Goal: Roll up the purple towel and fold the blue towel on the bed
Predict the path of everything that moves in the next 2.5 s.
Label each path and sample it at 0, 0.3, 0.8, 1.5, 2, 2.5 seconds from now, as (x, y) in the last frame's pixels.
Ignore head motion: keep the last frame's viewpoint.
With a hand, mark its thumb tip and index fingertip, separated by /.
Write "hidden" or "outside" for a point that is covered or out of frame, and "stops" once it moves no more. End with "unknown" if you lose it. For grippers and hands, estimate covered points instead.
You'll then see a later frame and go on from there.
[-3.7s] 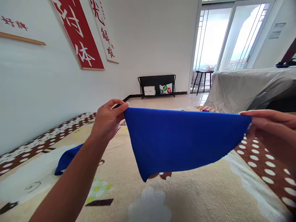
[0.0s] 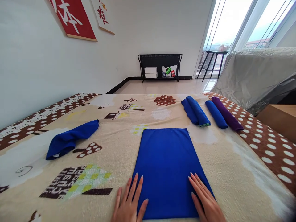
left hand: (145, 198)/(145, 178) (148, 194)/(155, 174) (143, 192)/(144, 174) (147, 157)/(146, 145) (152, 136)/(151, 129) (157, 137)/(156, 129)
right hand: (192, 196)/(189, 179) (184, 192)/(177, 177) (198, 188)/(194, 172) (190, 154)/(187, 144) (174, 136)/(174, 130) (174, 138)/(175, 130)

